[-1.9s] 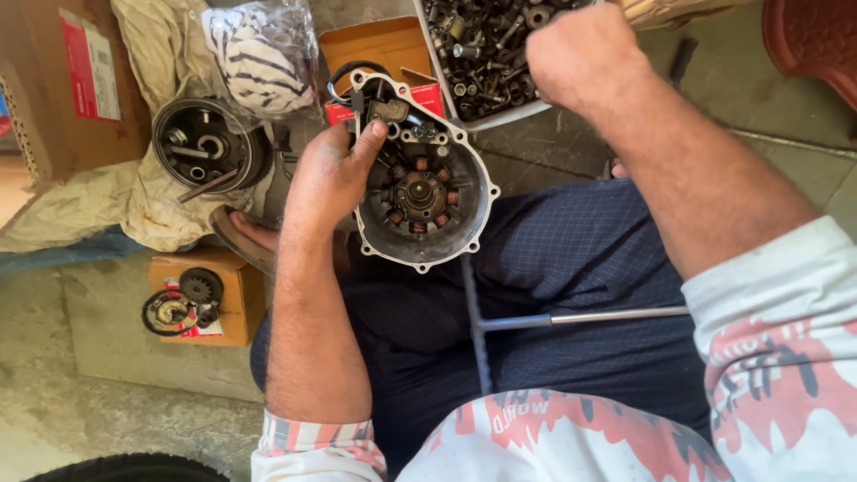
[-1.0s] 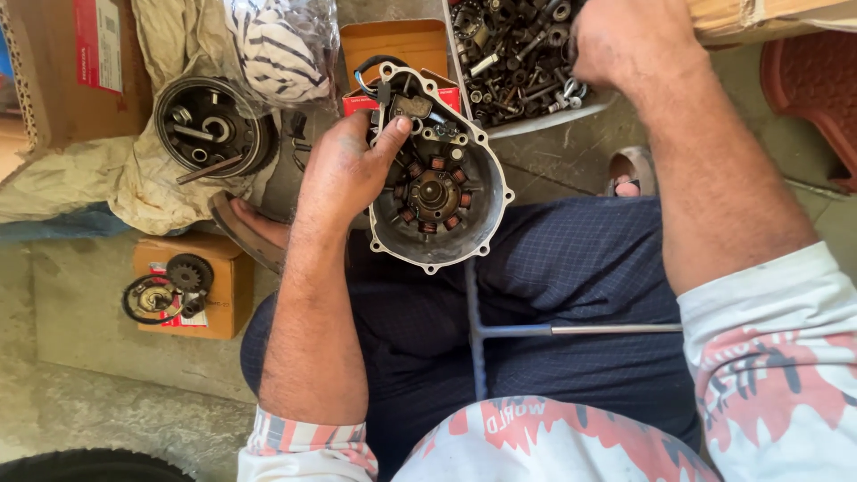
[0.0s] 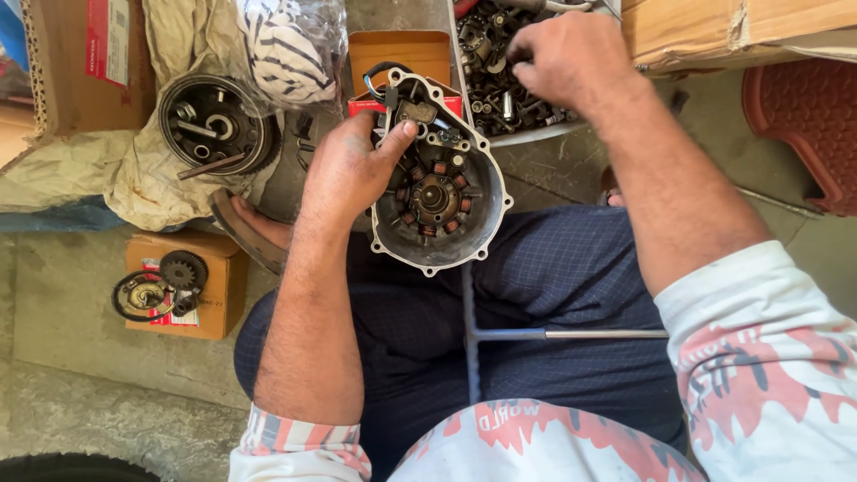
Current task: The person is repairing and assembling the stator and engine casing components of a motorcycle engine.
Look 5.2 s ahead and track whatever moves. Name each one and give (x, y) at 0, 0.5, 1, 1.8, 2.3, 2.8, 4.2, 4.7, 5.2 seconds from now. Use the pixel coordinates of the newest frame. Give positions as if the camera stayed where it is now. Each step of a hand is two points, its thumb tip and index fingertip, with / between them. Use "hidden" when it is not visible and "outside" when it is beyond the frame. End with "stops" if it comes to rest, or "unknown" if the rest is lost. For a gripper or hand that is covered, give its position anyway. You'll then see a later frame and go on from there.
right hand: (520, 72)/(518, 58) (559, 99)/(546, 88) (547, 90)/(542, 80) (558, 106)/(552, 101) (525, 72)/(516, 51) (560, 50)/(553, 33) (495, 60)/(499, 39) (485, 87)/(472, 54) (532, 88)/(525, 74)

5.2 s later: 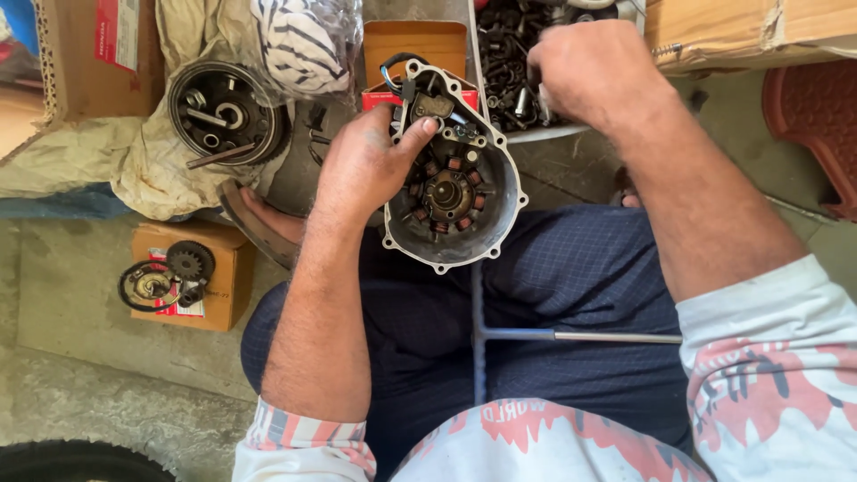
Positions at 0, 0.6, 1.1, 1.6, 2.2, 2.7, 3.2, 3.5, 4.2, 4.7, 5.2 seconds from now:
white spark plug: hidden hidden (540, 103) (524, 126) stops
right hand: (549, 87)/(542, 73) (519, 93)/(523, 64) (573, 102)/(579, 86) (571, 57)/(564, 37) (594, 92)/(580, 84) (576, 90)/(546, 61) (557, 76)/(533, 42) (557, 100)/(553, 100) (563, 100)/(551, 99) (519, 68)/(514, 51) (574, 44)/(574, 30)

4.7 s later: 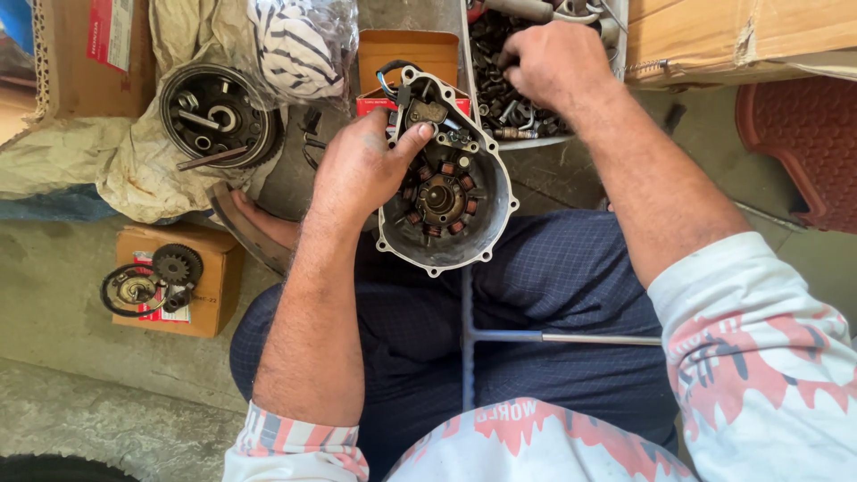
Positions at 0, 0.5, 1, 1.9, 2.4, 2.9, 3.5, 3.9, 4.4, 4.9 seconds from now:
right hand: (509, 74)/(504, 59) (562, 52)/(561, 39) (542, 105)/(521, 92) (560, 128)/(525, 125) (550, 104)/(502, 88) (531, 77)/(513, 70) (539, 82)/(522, 64) (559, 28)/(525, 2) (549, 45)/(533, 28) (555, 99)/(515, 75)

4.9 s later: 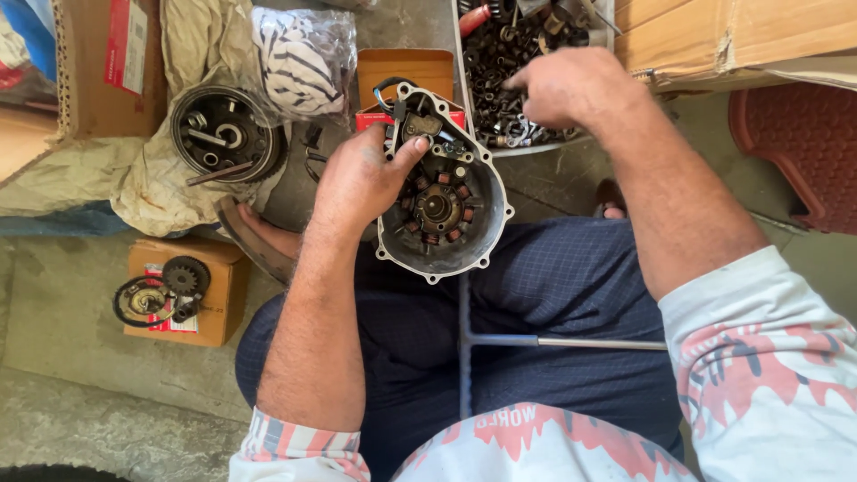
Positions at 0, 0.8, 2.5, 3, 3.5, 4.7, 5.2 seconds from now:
red spark plug cap: (473, 20) (473, 20) (473, 20) (476, 27) hidden (522, 105) (524, 106)
right hand: (546, 106)/(508, 84) (564, 101)/(540, 105) (529, 78)/(517, 60) (512, 60)/(505, 57) (491, 74)/(489, 54) (534, 109)/(525, 77) (497, 96)/(495, 77)

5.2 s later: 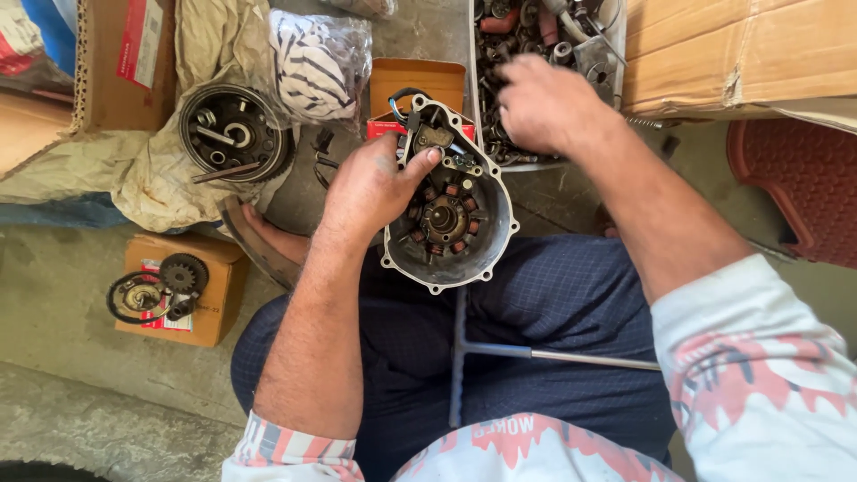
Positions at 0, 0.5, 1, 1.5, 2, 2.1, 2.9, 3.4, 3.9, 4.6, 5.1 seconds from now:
right hand: (504, 109)/(503, 91) (515, 78)/(504, 58) (520, 127)/(507, 121) (541, 54)/(528, 48) (511, 124)/(505, 106) (524, 125)/(528, 119) (566, 44)/(537, 34) (558, 24)/(567, 21) (541, 35)/(536, 18) (548, 38)/(527, 29) (537, 129)/(546, 106)

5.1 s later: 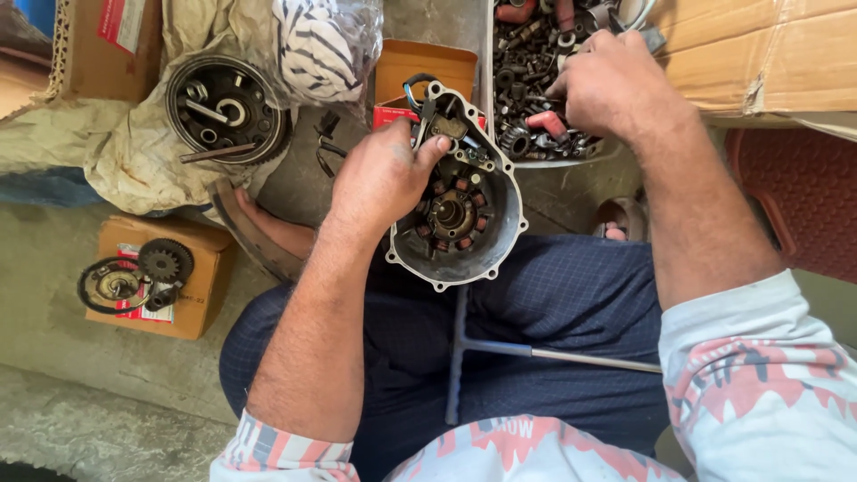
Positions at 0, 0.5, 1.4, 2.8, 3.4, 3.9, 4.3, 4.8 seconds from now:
right hand: (548, 126)/(558, 103) (542, 50)/(541, 32) (594, 16)/(581, 19) (528, 30)/outside (573, 134)/(553, 116) (535, 62)/(521, 27) (579, 80)/(565, 76) (533, 110)/(534, 87)

